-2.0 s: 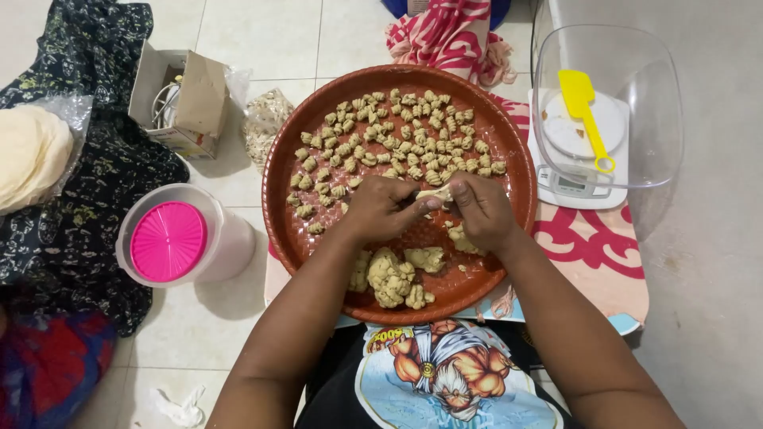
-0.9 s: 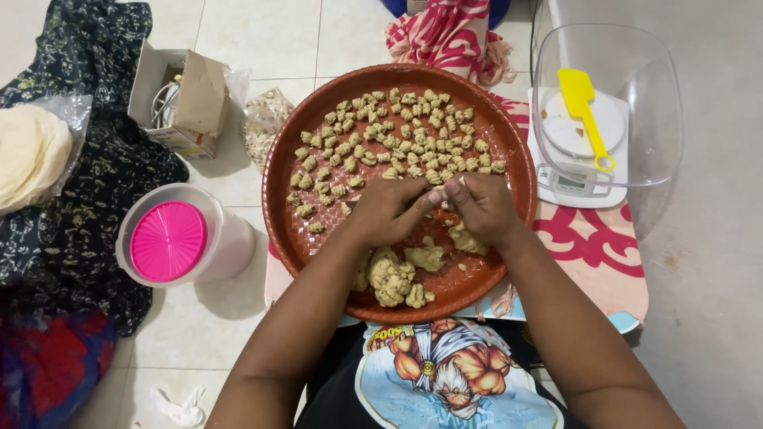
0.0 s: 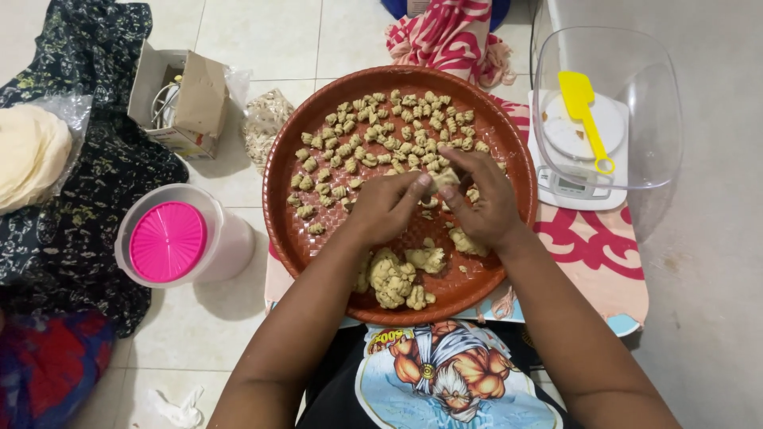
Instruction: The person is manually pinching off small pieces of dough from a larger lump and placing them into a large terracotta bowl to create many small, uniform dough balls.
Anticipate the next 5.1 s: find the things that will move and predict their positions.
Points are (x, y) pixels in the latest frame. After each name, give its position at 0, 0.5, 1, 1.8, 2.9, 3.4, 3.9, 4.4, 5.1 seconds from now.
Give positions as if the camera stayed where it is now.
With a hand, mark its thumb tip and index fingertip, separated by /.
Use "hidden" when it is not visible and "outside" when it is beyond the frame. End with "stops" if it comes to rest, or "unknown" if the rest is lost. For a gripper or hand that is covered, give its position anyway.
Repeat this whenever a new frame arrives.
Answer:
flattened dough piece: (444, 180) (438, 200) (439, 204) (442, 196) (439, 174) (437, 170) (424, 161) (424, 164) (427, 167)
left hand: (420, 182)/(423, 199) (408, 200)/(423, 200) (408, 202)/(425, 201) (429, 202)/(415, 214) (421, 183)/(424, 194) (417, 182)/(425, 188) (414, 169)/(412, 192) (422, 171)/(396, 204) (411, 181)/(413, 187)
right hand: (444, 184)/(443, 149) (424, 208)/(423, 187) (429, 209)/(424, 195) (436, 205)/(426, 189) (453, 179)/(439, 146) (450, 177)/(439, 144) (447, 180)/(437, 151) stops

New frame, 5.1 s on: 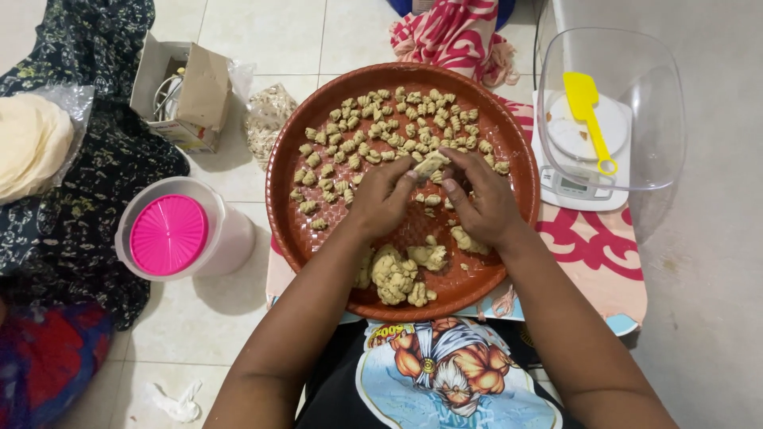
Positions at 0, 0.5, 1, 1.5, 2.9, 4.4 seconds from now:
left hand: (414, 178)/(416, 184) (414, 186)/(409, 198) (416, 190)/(414, 193) (410, 185)/(410, 195) (410, 177)/(415, 195) (412, 179)/(423, 161)
right hand: (448, 178)/(440, 148) (448, 179)/(439, 150) (450, 179)/(440, 151) (449, 179)/(438, 152) (446, 183)/(437, 158) (441, 186)/(440, 168)

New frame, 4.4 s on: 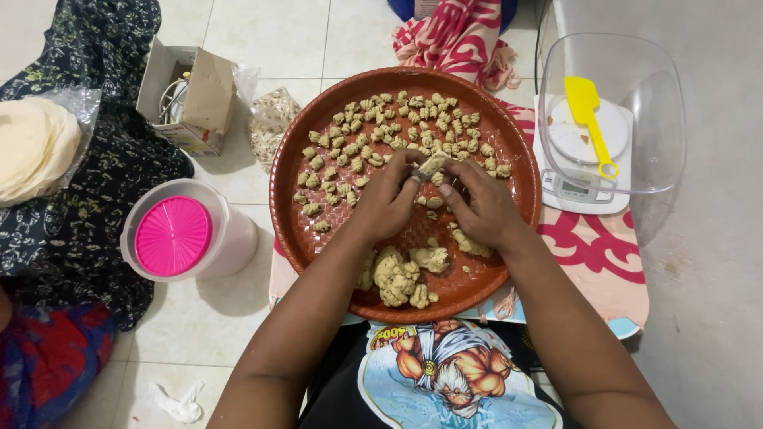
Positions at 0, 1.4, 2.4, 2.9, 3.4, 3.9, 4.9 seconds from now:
flattened dough piece: (433, 166) (420, 155) (447, 178) (447, 183) (448, 181) (461, 170) (464, 163)
left hand: (413, 180)/(425, 163) (406, 173)/(415, 184) (427, 192)/(429, 191) (435, 190)/(420, 201) (436, 191)/(423, 199) (428, 185)/(430, 182) (429, 185)/(434, 180)
right hand: (443, 187)/(441, 169) (441, 187)/(431, 163) (456, 178)/(442, 151) (456, 180)/(443, 177) (455, 181)/(451, 173) (471, 165)/(477, 154) (456, 169)/(464, 167)

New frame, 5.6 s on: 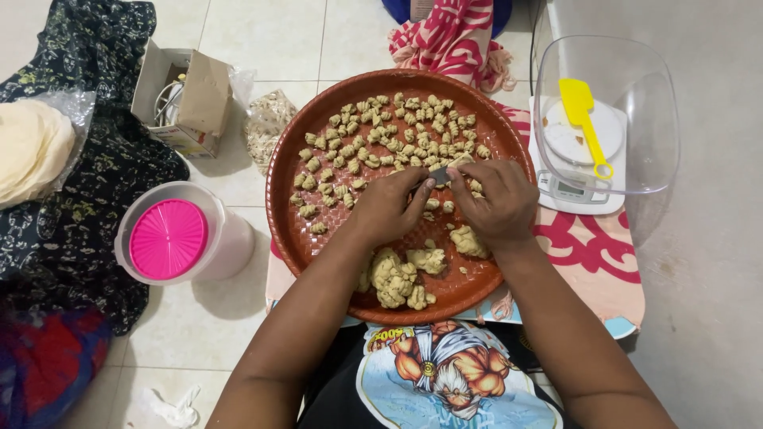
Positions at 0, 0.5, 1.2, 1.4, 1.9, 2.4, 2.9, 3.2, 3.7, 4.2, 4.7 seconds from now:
flattened dough piece: (460, 163) (462, 163) (457, 162) (457, 160) (460, 156) (461, 156) (464, 156) (468, 157) (454, 165) (447, 174) (443, 179)
right hand: (450, 168)/(462, 169) (454, 167)/(468, 167) (449, 168)/(457, 163) (454, 165)/(462, 158) (457, 164)/(467, 155) (460, 161)/(467, 150) (464, 161)/(467, 142) (464, 163)/(473, 151) (448, 173)/(452, 160) (441, 182)/(442, 165) (440, 185)/(441, 170)

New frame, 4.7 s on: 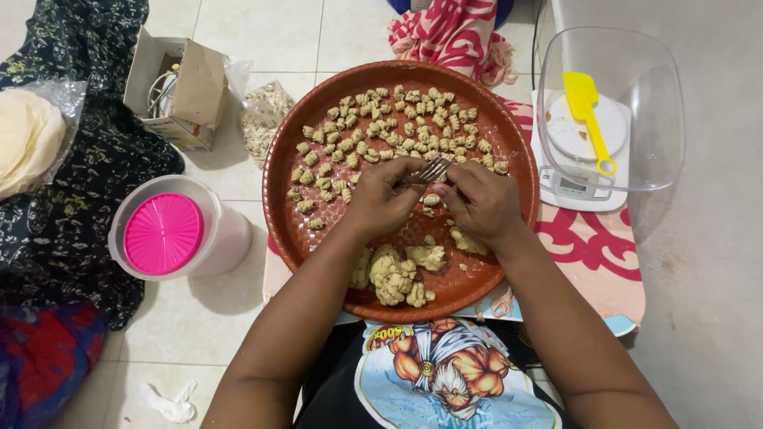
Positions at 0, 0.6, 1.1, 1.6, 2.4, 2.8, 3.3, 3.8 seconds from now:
metal fork: (411, 180) (412, 181) (402, 173) (315, 133) (318, 132) (373, 146) stops
flattened dough piece: (444, 175) (443, 175) (440, 169) (410, 173) hidden hidden hidden hidden
left hand: (421, 187)/(431, 172) (416, 187)/(426, 177) (420, 175)/(425, 152) (332, 124)/(309, 104) (331, 129)/(309, 113) (364, 156)/(364, 140) stops
right hand: (440, 182)/(441, 167) (437, 184)/(444, 160) (447, 173)/(449, 154) (411, 183)/(411, 165) (385, 153)/(383, 146) (451, 187)/(452, 183) (451, 207)/(445, 194) (429, 217)/(426, 214)

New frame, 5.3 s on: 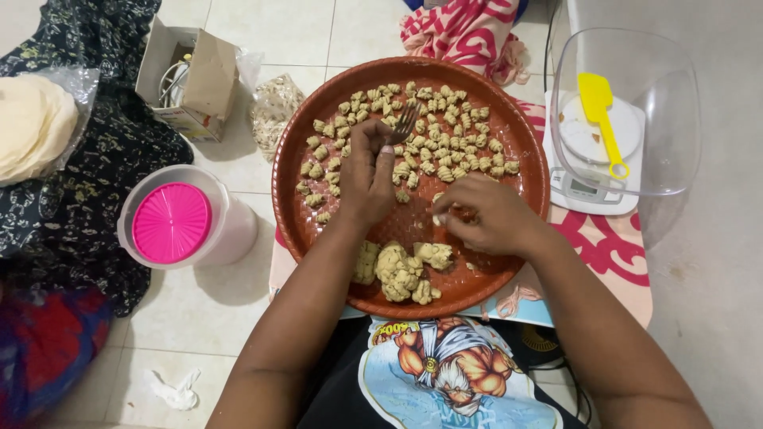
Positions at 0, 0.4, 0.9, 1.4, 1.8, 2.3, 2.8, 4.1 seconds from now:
metal fork: (396, 138) (415, 152) (420, 160) (397, 174) (400, 175) (412, 179) (416, 177) (421, 178)
small dough ball: (438, 219) (445, 187) (455, 142) (434, 144) (445, 148) (445, 167) hidden (451, 179)
left hand: (385, 142)/(392, 123) (407, 157)/(421, 151) (418, 168)/(419, 164) (422, 161)/(410, 176) (430, 163)/(413, 177) (438, 178)/(424, 180) (443, 179)/(411, 192) (451, 189)/(414, 198)
right hand: (446, 219)/(441, 214) (463, 151)/(455, 124) (460, 141)/(456, 128) (445, 150)/(441, 132) (454, 150)/(457, 124) (453, 155)/(460, 185) (463, 155)/(463, 193) (464, 152)/(463, 201)

